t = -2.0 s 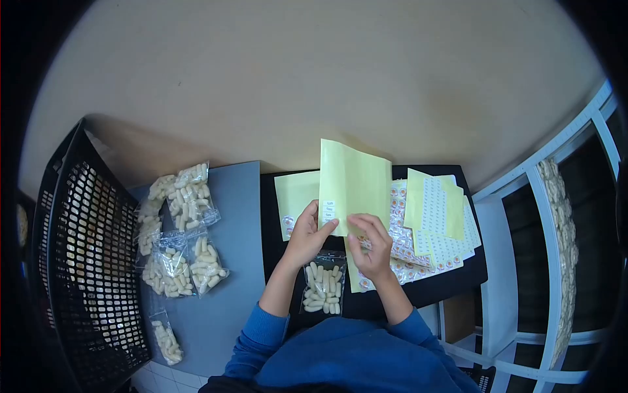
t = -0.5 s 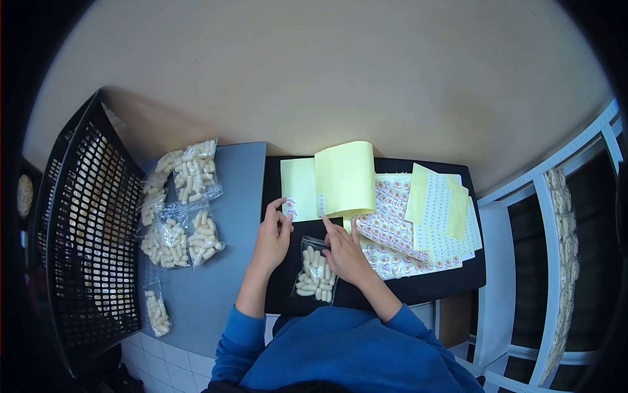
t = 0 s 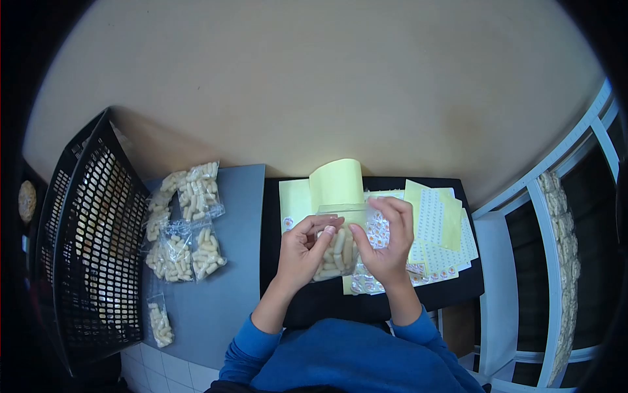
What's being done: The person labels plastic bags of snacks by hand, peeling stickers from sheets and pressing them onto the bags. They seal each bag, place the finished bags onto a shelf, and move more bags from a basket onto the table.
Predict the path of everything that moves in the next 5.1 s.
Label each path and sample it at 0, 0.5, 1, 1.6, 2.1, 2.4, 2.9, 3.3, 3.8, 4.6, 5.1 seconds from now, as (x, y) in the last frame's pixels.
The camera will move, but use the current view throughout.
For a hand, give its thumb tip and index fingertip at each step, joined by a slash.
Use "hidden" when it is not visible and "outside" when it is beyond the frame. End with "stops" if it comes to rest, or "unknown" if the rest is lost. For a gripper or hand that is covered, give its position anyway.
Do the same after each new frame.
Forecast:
yellow sheet with small white labels: (337, 184) (337, 184) (337, 184) (316, 204) (386, 202) stops
yellow sheet with round stickers: (294, 200) (294, 200) (294, 200) (294, 200) (294, 200) (302, 188) (282, 170) (280, 157) (287, 163) (296, 171) (301, 174)
clear bag of white snacks: (338, 246) (331, 252) (333, 262) (311, 285) stops
round logo sticker: (287, 223) (287, 223) (287, 223) (287, 223) (287, 223) (287, 223) (292, 206) (296, 199) stops
left hand: (332, 229)/(337, 219) (332, 235)/(336, 224) (323, 241)/(327, 240) (302, 255)/(291, 245) (303, 233)/(277, 217) (291, 234)/(270, 214) (296, 214)/(297, 209) (300, 213)/(297, 207) (301, 216)/(297, 216) (303, 222)/(300, 214) (303, 221)/(297, 202)
right hand: (356, 226)/(367, 206) (338, 229)/(343, 229) (338, 241)/(354, 233) (343, 224)/(335, 217) (404, 236)/(399, 224) (331, 240)/(321, 217) (318, 226)/(315, 218) (303, 212)/(301, 203) (302, 212)/(302, 205) (304, 212)/(305, 209) (304, 207)/(308, 203)

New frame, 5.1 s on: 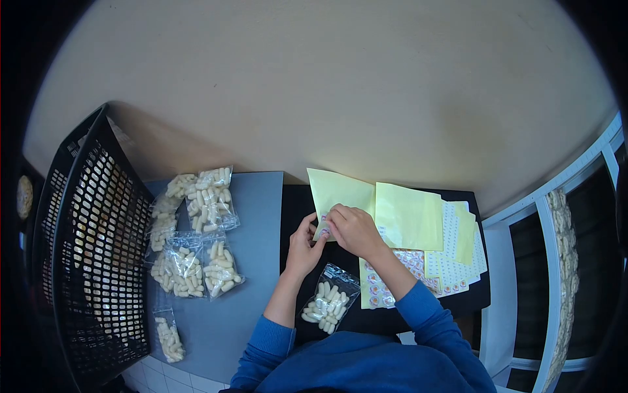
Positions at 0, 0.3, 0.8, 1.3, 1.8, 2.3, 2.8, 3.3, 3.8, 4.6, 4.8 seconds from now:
yellow sheet with round stickers: (341, 198) (343, 199) (340, 199) (336, 217) (319, 214) stops
clear bag of white snacks: (330, 301) (330, 301) (330, 301) (329, 302) (365, 258) (361, 244) (361, 246) (355, 246) (363, 251) (412, 307) (439, 316)
round logo sticker: (326, 218) (329, 215) (336, 210) (332, 284) (380, 226) (377, 267) (372, 264) (362, 257) (367, 263) (413, 317) (436, 324)
round logo sticker: hidden (323, 234) (316, 232) (316, 249) stops
small white label: hidden hidden hidden hidden hidden (339, 215) (338, 216) (332, 215) (336, 221) (410, 277) (437, 289)
left hand: (327, 237)/(320, 217) (325, 236)/(317, 217) (319, 233)/(300, 212) (314, 247)/(306, 237) (362, 276)/(358, 248) (355, 264)/(349, 240) (356, 268)/(350, 242) (353, 266)/(344, 239) (361, 273)/(351, 244) (417, 310)/(419, 289) (434, 310)/(434, 298)
right hand: (330, 224)/(334, 220) (335, 214)/(339, 211) (341, 211)/(346, 208) (340, 285)/(347, 284) (385, 231)/(382, 229) (383, 281)/(389, 278) (378, 282)/(382, 274) (371, 277)/(370, 270) (382, 267)/(371, 252) (418, 324)/(435, 289) (448, 339)/(487, 302)

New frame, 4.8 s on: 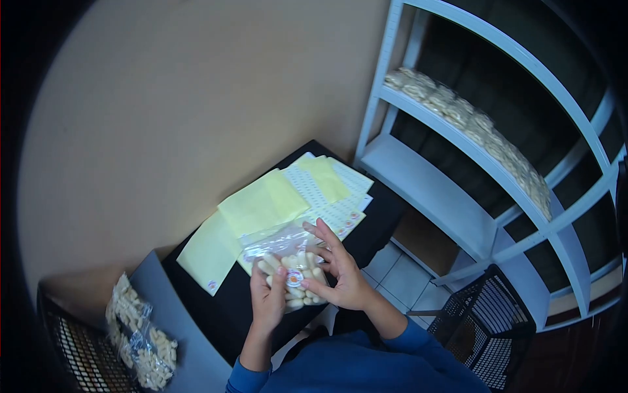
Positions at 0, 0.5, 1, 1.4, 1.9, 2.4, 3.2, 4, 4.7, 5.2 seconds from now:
clear bag of white snacks: (289, 269) (452, 156) (488, 122) (484, 119) hidden hidden hidden hidden hidden hidden
clear bag of white snacks: outside outside outside outside outside outside (195, 369) (216, 301) (181, 290) (177, 291)
round logo sticker: (293, 278) (454, 154) hidden hidden hidden hidden hidden hidden hidden hidden
left hand: (282, 268)/(278, 258) (340, 214)/(323, 194) (358, 189)/(344, 179) (363, 185)/(348, 177) (332, 212)/(317, 203) (202, 341)/(186, 339) (185, 388)/(186, 359) (223, 308)/(198, 281) (176, 276)/(148, 264) (170, 276)/(136, 263)
right hand: (308, 284)/(316, 224) (459, 171)/(476, 154) (483, 127)/(488, 129) (487, 116)/(491, 125) (482, 109)/(490, 106) (342, 241)/(341, 240) (230, 338)/(211, 309) (209, 274)/(200, 271) (178, 271)/(178, 264) (174, 273)/(174, 268)

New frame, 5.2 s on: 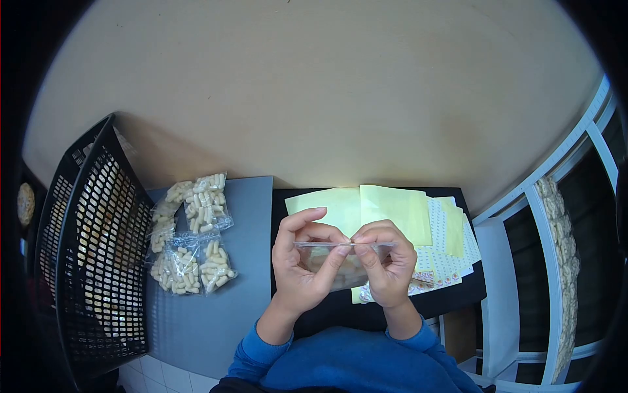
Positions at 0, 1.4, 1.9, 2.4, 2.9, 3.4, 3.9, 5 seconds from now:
clear bag of white snacks: (343, 265) (335, 251) (336, 249) (341, 241) (344, 245) (341, 247) (325, 286) (329, 297)
left hand: (346, 247)/(320, 208) (337, 237)/(293, 189) (334, 235)/(290, 188) (324, 230)/(286, 187) (333, 235)/(295, 183) (335, 238)/(306, 189) (288, 231)/(267, 208) (298, 222)/(288, 222)
right hand: (354, 247)/(359, 243) (356, 233)/(358, 230) (364, 232)/(364, 228) (386, 235)/(406, 203) (359, 234)/(360, 235) (351, 232)/(353, 232) (326, 270)/(328, 271) (320, 249)/(320, 241)

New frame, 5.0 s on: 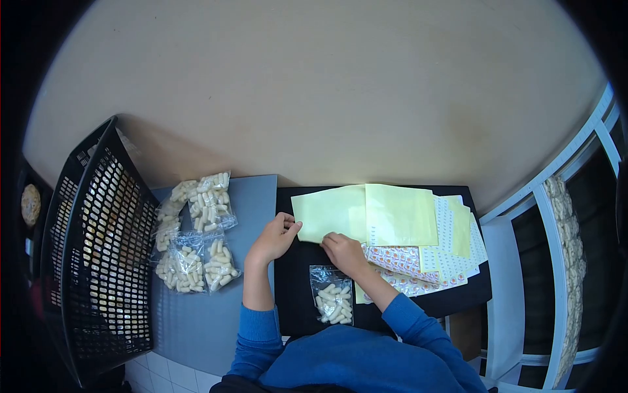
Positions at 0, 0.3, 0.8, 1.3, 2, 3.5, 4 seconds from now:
yellow sheet with round stickers: (330, 213) (326, 212) (305, 191) (316, 202) (323, 208) (339, 229) (339, 232)
round logo sticker: (308, 240) (308, 239) (314, 247) (317, 259) (327, 267) (347, 305) (376, 305)
left hand: (301, 221)/(292, 221) (306, 213)/(311, 226) (310, 212)/(322, 212) (317, 220)/(314, 205) (316, 216)/(312, 198) (318, 249)/(293, 225) (343, 316)/(335, 286)
right hand: (324, 249)/(325, 241) (326, 247)/(326, 243) (321, 246)/(316, 229) (322, 256)/(322, 250) (335, 272)/(334, 274) (347, 323)/(350, 302) (363, 323)/(377, 307)

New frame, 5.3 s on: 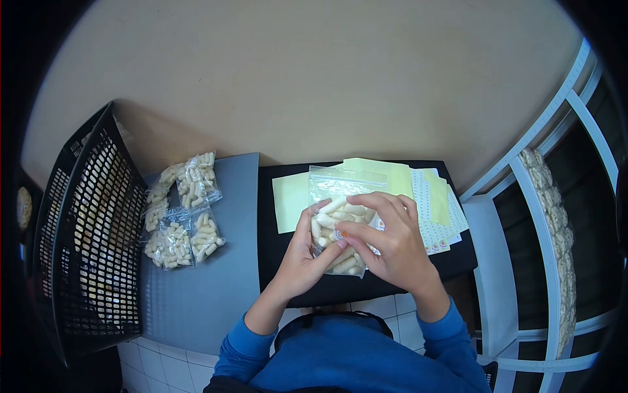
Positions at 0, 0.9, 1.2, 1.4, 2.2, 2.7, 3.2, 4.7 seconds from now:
yellow sheet with small white labels: (385, 179) (385, 179) (385, 179) (381, 183) (369, 181) (329, 161) (320, 157) (321, 192)
clear bag of white snacks: (343, 224) (350, 223) (326, 245) (319, 251) (325, 256) stops
round logo sticker: (342, 234) (349, 234) (325, 246) (317, 253) stops
small white label: hidden hidden hidden hidden hidden hidden (345, 180) (313, 221)
left hand: (345, 242)/(332, 201) (341, 231)/(334, 214) (326, 252)/(316, 233) (318, 262)/(306, 241) (348, 179)/(357, 178) (346, 181)/(340, 182) (339, 178)/(334, 182) (290, 205)/(275, 194)
right hand: (356, 240)/(345, 226) (355, 225)/(393, 183) (362, 217)/(381, 186) (383, 212)/(379, 187) (410, 195)/(406, 190) (355, 193)/(358, 172) (350, 187)/(352, 177) (317, 258)/(318, 223)

